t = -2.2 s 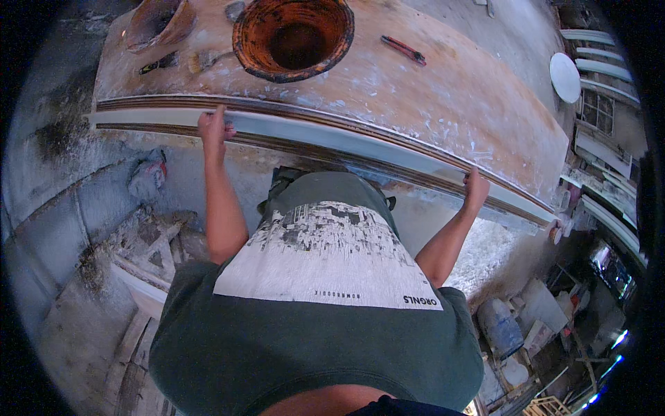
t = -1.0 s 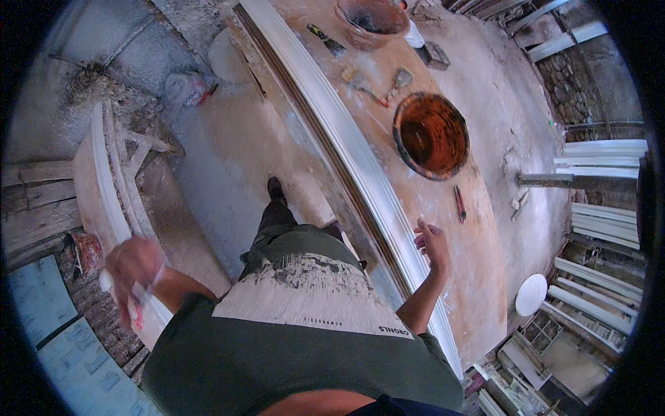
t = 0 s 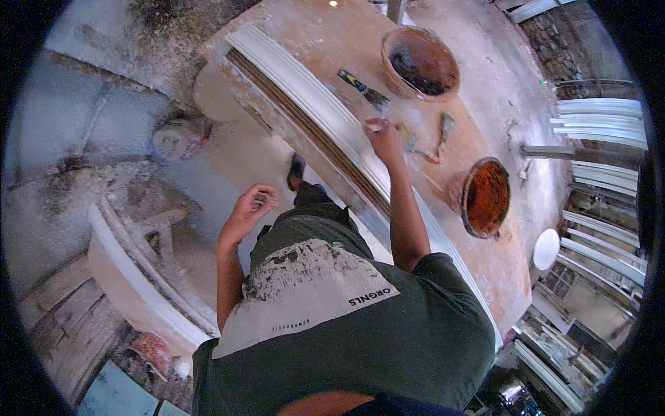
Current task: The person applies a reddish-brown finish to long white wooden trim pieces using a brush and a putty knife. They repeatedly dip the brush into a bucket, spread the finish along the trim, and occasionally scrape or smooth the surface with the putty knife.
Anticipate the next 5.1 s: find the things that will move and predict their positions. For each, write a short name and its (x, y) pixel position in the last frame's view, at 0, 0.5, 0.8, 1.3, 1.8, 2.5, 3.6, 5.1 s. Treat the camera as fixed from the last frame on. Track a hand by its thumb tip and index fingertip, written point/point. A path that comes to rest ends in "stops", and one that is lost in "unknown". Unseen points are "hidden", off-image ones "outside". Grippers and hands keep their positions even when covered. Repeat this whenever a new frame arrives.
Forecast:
putty knife with black and yellow handle: (364, 89) (351, 69) (328, 62) (254, 28) (256, 37) (262, 33) (385, 160) (480, 308)
left hand: (273, 204)/(272, 194) (286, 116)/(284, 92) (294, 118)/(299, 93) (281, 105)/(283, 98) (250, 38)/(251, 33) (259, 32)/(261, 14) (332, 147)/(361, 121) (463, 302)/(476, 289)
right hand: (364, 129)/(368, 123) (348, 80)/(355, 72) (325, 77)/(334, 73) (264, 42)/(270, 40) (260, 55)/(268, 47) (265, 53)/(267, 56) (390, 182)/(392, 183) (475, 317)/(475, 315)

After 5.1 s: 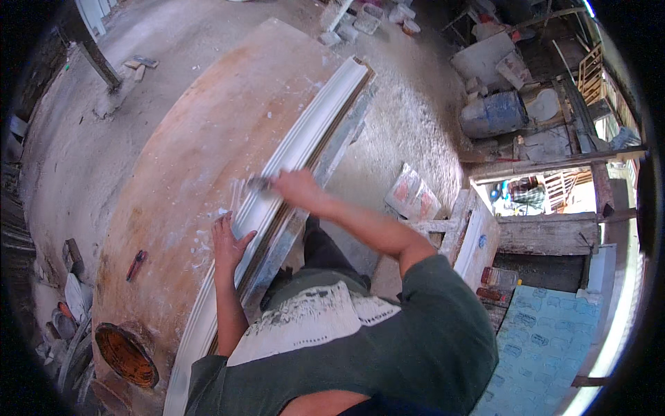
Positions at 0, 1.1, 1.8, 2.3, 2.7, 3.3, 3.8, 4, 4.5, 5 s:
putty knife with black and yellow handle: (262, 184) (383, 72) (315, 141) (237, 269) (225, 295) (203, 349) (168, 414) (185, 402) (173, 405) outside
left hand: (253, 235)/(229, 214) (257, 205)/(226, 227) (271, 205)/(255, 212) (248, 276)/(244, 280) (246, 268)/(247, 264) (228, 319)/(228, 312) (196, 354)/(196, 337) (191, 350)/(191, 339) (183, 368)/(181, 360) (178, 400)/(174, 391)
right hand: (279, 187)/(279, 180) (387, 72)/(382, 70) (324, 126)/(315, 127) (243, 250)/(234, 245) (229, 271)/(220, 265) (208, 330)/(200, 327) (173, 397)/(164, 393) (181, 383)/(173, 377) (171, 391)/(166, 387) outside

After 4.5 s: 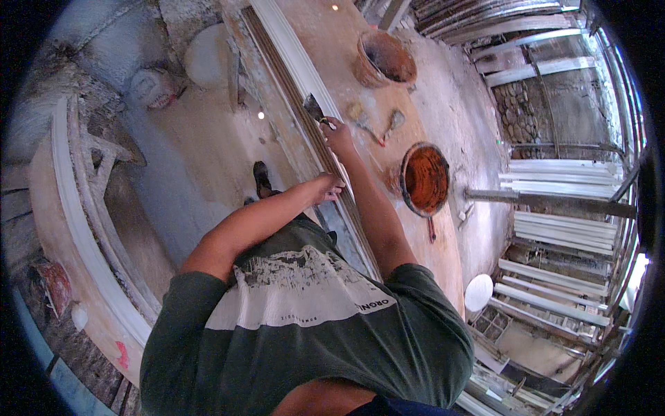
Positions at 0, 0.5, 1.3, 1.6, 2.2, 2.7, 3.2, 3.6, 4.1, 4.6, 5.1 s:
long white trim molding: (346, 182) (346, 182) (346, 182) (346, 182) (350, 213) (337, 209) (332, 221) (312, 213) (316, 227) (324, 233) (303, 232)
putty knife with black and yellow handle: (317, 111) (270, 27) (321, 51) stops
left hand: (342, 181)/(338, 176) (301, 111)/(306, 116) (291, 98)/(294, 104) (309, 128)/(310, 131) (358, 209)/(367, 198) (347, 232)/(370, 209) (351, 239)/(369, 221) (332, 160)/(313, 150) (323, 167)/(304, 147) (328, 172)/(315, 151) (337, 189)/(331, 164)
right hand: (321, 125)/(324, 119) (270, 37)/(275, 35) (322, 79)/(328, 77) (342, 204)/(344, 204) (381, 264)/(383, 264) (369, 257)/(384, 250) (374, 264)/(385, 253) (374, 269)/(378, 269) (383, 306)/(384, 298) (390, 320)/(390, 318) (360, 335)/(361, 328)

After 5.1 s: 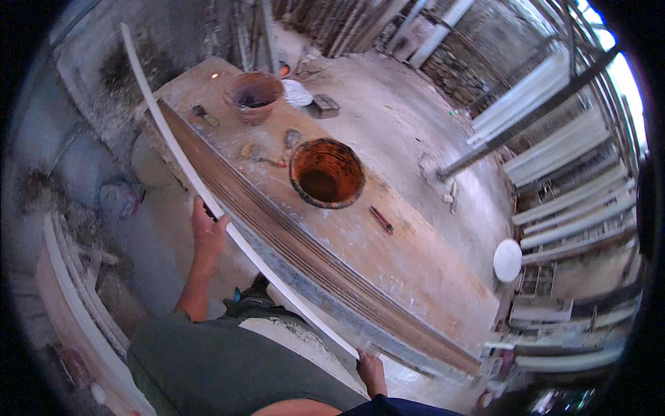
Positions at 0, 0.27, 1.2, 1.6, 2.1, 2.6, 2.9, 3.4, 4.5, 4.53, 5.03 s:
long white trim molding: (272, 279) (275, 287) (458, 365) (483, 385) (508, 368) (518, 336) (529, 312) (540, 256) (531, 160) (531, 159) (529, 124)
left hand: (225, 216)/(210, 197) (234, 227)/(212, 195) (509, 369)/(503, 377) (522, 387)/(520, 391) (522, 396)/(522, 395) (537, 358)/(536, 357) (552, 330)/(551, 328) (561, 273)/(560, 272) (551, 188)/(550, 188) (551, 187)/(550, 186) (546, 163)/(545, 163)
right hand: (360, 359)/(358, 351) (344, 361)/(345, 350) (420, 405)/(428, 399) (448, 415)/(455, 412) outside/(471, 415) (492, 384)/(496, 380) (511, 357)/(515, 351) (526, 299)/(528, 293) (530, 217)/(531, 211) (530, 215)/(532, 209) (525, 191)/(525, 189)

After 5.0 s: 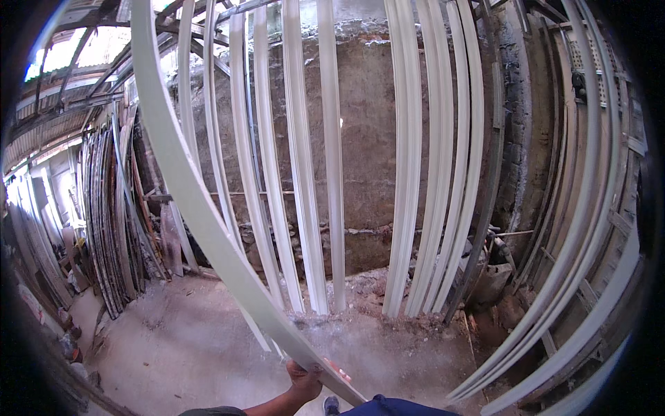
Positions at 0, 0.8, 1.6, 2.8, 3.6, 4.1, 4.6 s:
long white trim molding: (229, 265) (281, 175) (319, 142) (329, 122) (329, 125) (327, 126) (333, 167)
long white trim molding: (331, 135) (331, 135) hidden (320, 115) (307, 119) (305, 122) (321, 161)
left hand: (316, 367)/(323, 361) (337, 246)/(337, 247) (335, 185)/(331, 182) (326, 184)/(319, 178) (322, 186)/(315, 182) (326, 189)/(316, 183) (341, 185)/(327, 180)
right hand: (378, 415)/(377, 411) (374, 318)/(371, 312) (353, 218)/(354, 223) (343, 195)/(339, 201) (336, 171)/(337, 177) (334, 179)/(338, 185) (333, 186)/(333, 194)

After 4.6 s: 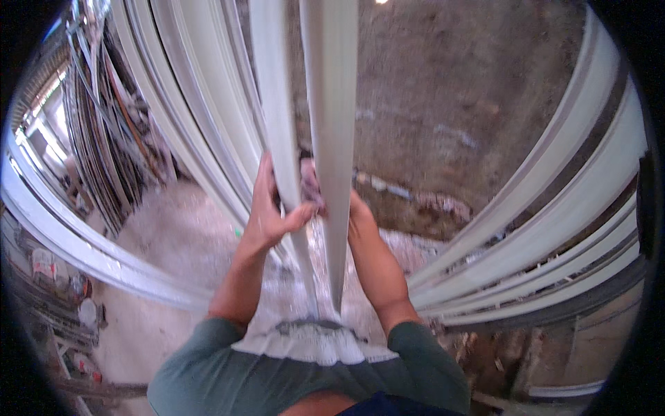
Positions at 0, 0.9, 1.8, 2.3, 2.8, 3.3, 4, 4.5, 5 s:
long white trim molding: (332, 104) (392, 116) hidden hidden hidden hidden hidden hidden hidden
long white trim molding: (275, 99) (257, 116) hidden hidden hidden hidden hidden hidden hidden
left hand: (315, 209)/(295, 152) (337, 164)/(323, 144) outside outside outside outside unknown
right hand: (317, 164)/(315, 183) (370, 195)/(375, 192) (258, 337)/(252, 333) (219, 392)/(221, 389) outside outside unknown

